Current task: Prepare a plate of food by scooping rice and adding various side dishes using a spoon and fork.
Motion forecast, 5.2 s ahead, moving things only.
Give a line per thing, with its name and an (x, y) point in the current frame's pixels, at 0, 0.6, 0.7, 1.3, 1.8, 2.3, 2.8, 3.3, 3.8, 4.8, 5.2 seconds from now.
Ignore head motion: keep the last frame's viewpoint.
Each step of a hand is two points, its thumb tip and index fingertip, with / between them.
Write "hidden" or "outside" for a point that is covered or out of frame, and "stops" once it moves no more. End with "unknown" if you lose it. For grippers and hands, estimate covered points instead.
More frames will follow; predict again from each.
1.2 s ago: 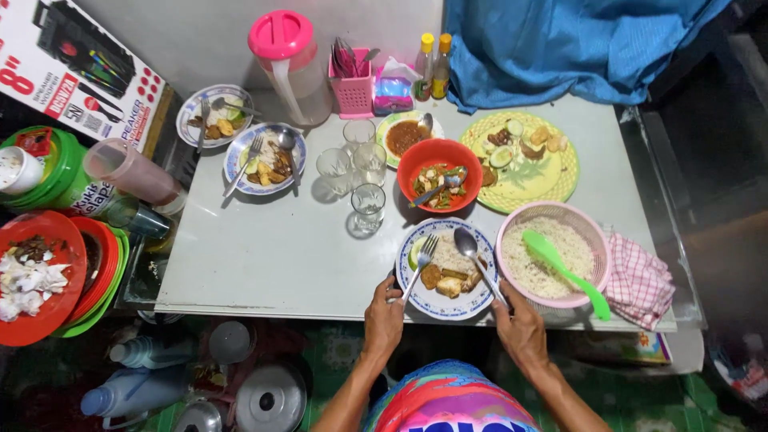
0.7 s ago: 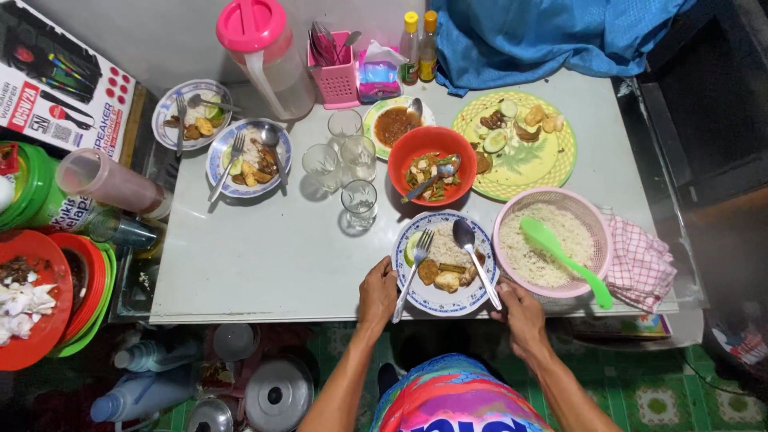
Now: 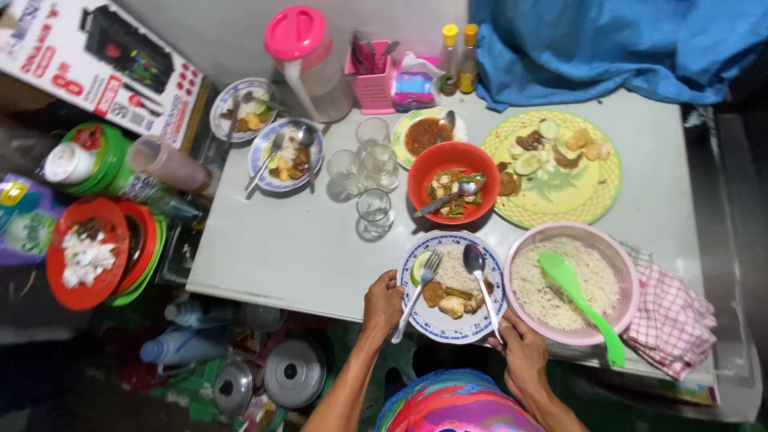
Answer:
blue-rimmed plate of rice and side dishes with fork and spoon: (452, 287) (434, 292) (422, 294) (321, 283) (260, 258) (243, 246) (225, 235) (219, 218) stops
left hand: (400, 291)/(406, 274) (381, 310)/(383, 292) (369, 312)/(369, 293) (275, 304)/(277, 291) (217, 282)/(220, 270) (190, 270)/(199, 263) (163, 267)/(195, 255) (153, 251)/(189, 243) (156, 249)/(188, 241) (274, 268)/(299, 261) (327, 276)/(347, 270)
right hand: (502, 322)/(500, 308) (486, 321)/(486, 309) (473, 319)/(473, 306) (345, 291)/(347, 282) (266, 256)/(277, 248) (255, 241)/(264, 238) (240, 225)/(235, 233) (231, 206)/(236, 214) (231, 201)/(238, 212) (327, 244)/(323, 249) (381, 269)/(373, 269)

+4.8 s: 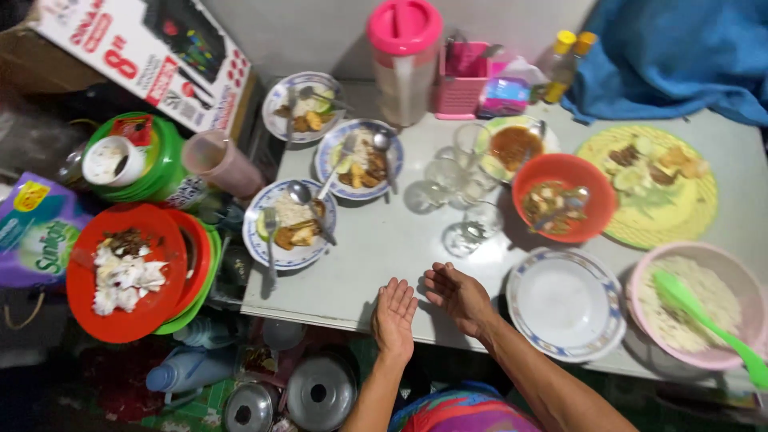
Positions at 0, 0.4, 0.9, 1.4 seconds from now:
left hand: (381, 290)/(397, 280) (453, 300)/(459, 292) (556, 310)/(545, 291) (534, 309)/(523, 276)
right hand: (447, 264)/(434, 268) (515, 293)/(498, 291) (603, 316)/(582, 304) (636, 335)/(613, 318)

